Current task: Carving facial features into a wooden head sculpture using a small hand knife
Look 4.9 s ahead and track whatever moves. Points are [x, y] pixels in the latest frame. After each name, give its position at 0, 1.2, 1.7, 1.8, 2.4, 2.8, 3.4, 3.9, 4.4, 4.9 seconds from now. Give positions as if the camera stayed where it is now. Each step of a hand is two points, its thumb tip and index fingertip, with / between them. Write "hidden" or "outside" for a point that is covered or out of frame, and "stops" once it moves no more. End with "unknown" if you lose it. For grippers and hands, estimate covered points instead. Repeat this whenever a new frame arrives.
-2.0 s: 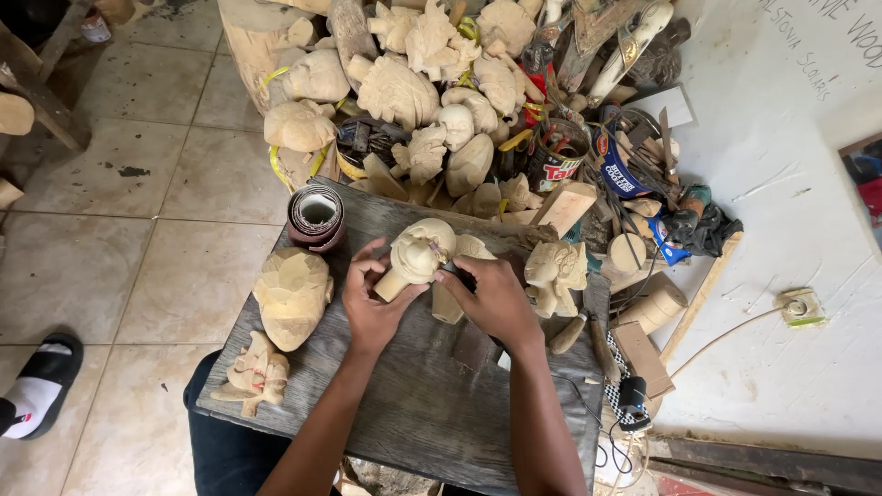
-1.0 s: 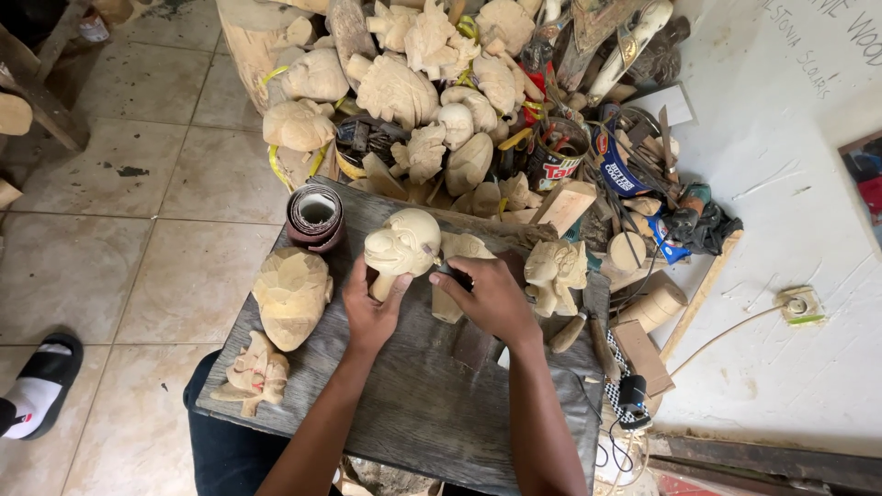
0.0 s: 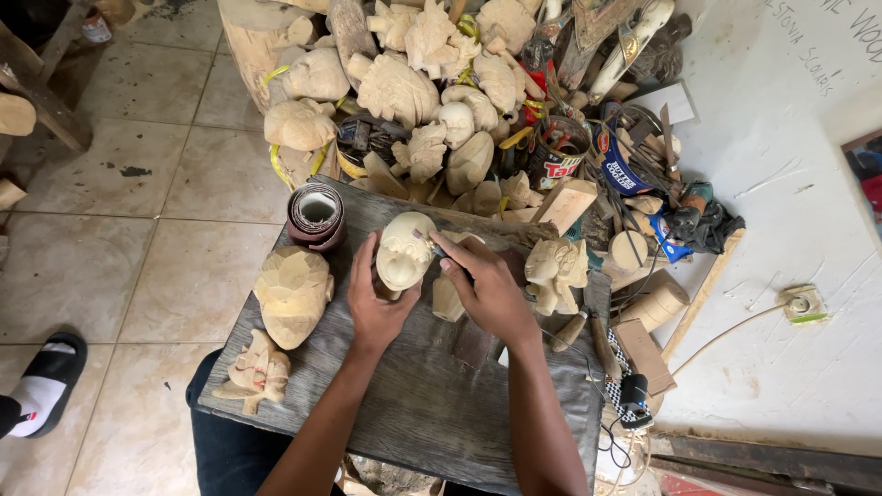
right hand: [446, 260]/[433, 229] [440, 272]/[439, 243] [439, 276]/[433, 248] [438, 273]/[436, 245] [436, 278]/[432, 252] [437, 277]/[434, 250] [436, 282]/[431, 258] [439, 276]/[434, 250] stops

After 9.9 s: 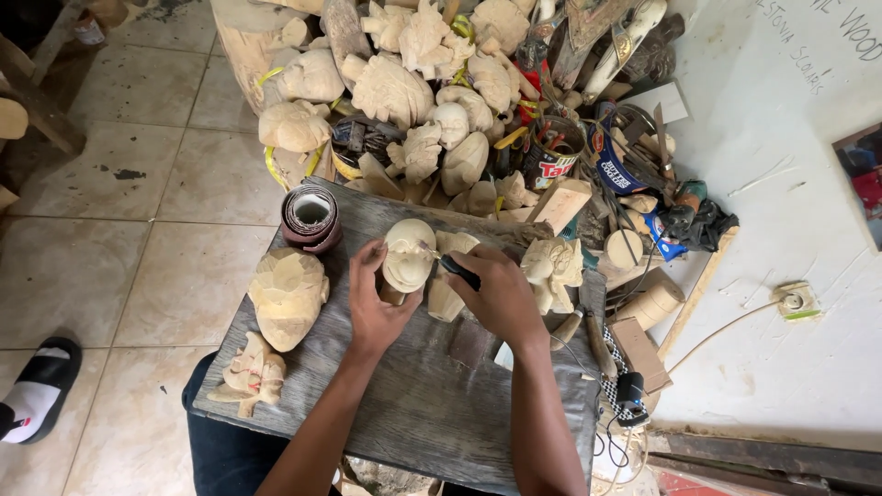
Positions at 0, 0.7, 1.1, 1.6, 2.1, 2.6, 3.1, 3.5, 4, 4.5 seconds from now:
right hand: [451, 276]/[445, 254] [449, 280]/[446, 257] [451, 286]/[444, 261] [446, 290]/[436, 264] [442, 294]/[438, 270] [448, 293]/[440, 275] [453, 286]/[442, 264] [449, 280]/[443, 267] [450, 280]/[446, 278] [445, 286]/[440, 270]

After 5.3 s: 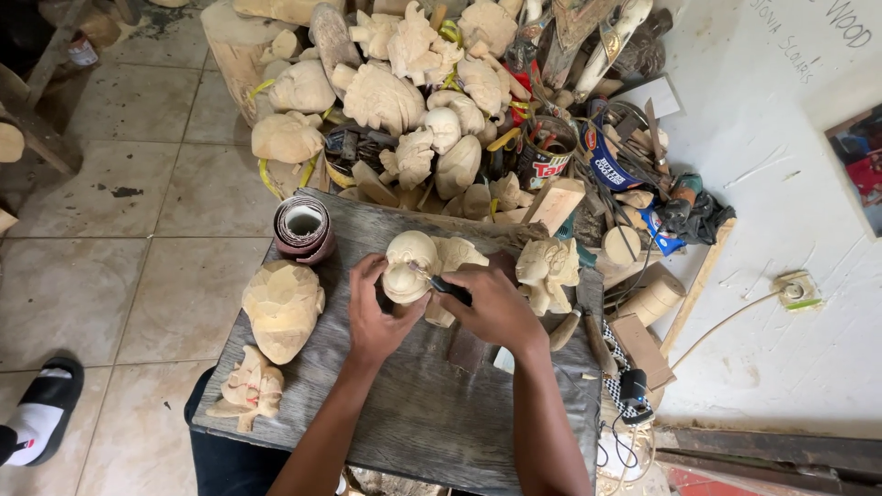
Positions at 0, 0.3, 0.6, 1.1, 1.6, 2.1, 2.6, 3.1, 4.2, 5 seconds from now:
right hand: [440, 295]/[430, 276] [444, 288]/[437, 277] [448, 287]/[443, 274] [440, 290]/[432, 277] [438, 293]/[431, 274] [446, 302]/[446, 302] [450, 299]/[448, 290] [446, 300]/[443, 290] [454, 295]/[452, 282] [450, 295]/[452, 281]

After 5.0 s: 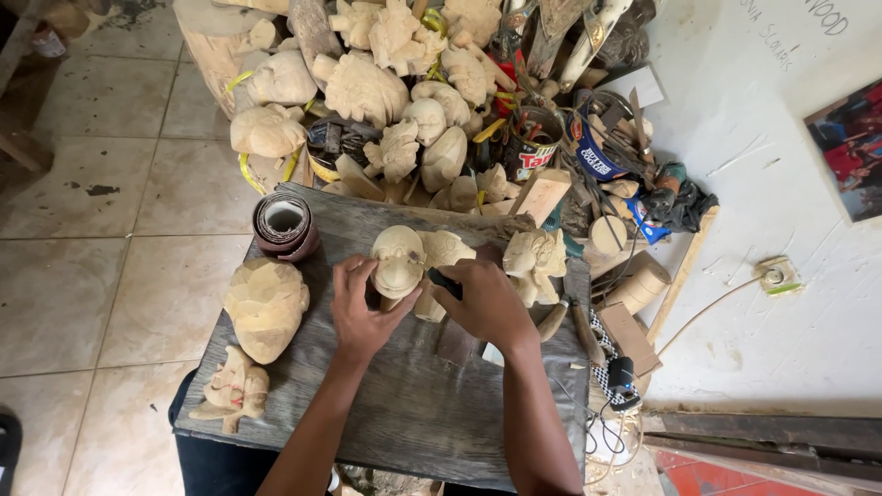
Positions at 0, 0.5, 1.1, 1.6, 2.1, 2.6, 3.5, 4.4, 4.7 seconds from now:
smooth carved wooden head: [397, 263] [395, 269] [389, 278] stops
right hand: [436, 290]/[437, 275] [427, 288]/[423, 268] [436, 283]/[430, 268] [429, 291]/[424, 277] [441, 289]/[437, 277] [428, 305]/[422, 287] [435, 291]/[433, 284] [425, 303]/[418, 292] [431, 300]/[427, 292]

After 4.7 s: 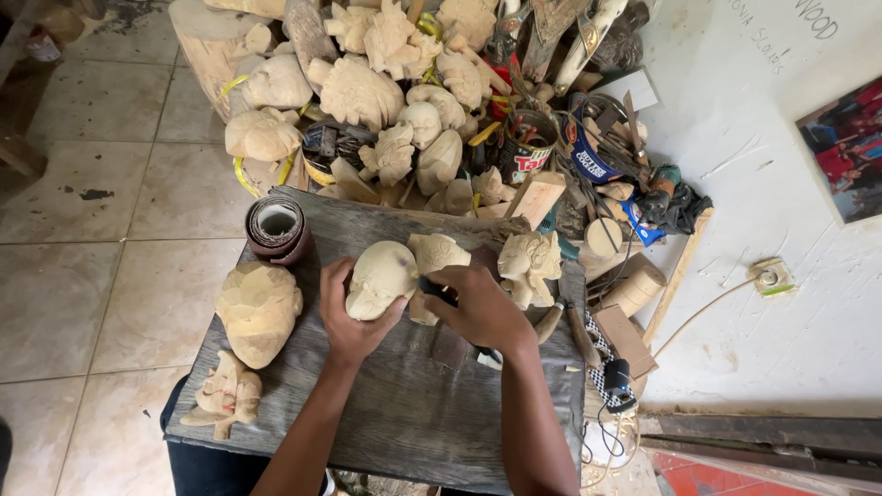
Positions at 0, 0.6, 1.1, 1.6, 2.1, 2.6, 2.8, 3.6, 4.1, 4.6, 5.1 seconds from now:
right hand: [424, 301]/[420, 294] [429, 291]/[429, 286] [412, 310]/[417, 312] [428, 291]/[434, 298] [415, 300]/[422, 304] [412, 301]/[411, 295] [418, 297]/[418, 295] [423, 294]/[422, 289] [428, 284]/[428, 285] [419, 290]/[421, 295] [422, 284]/[423, 287]

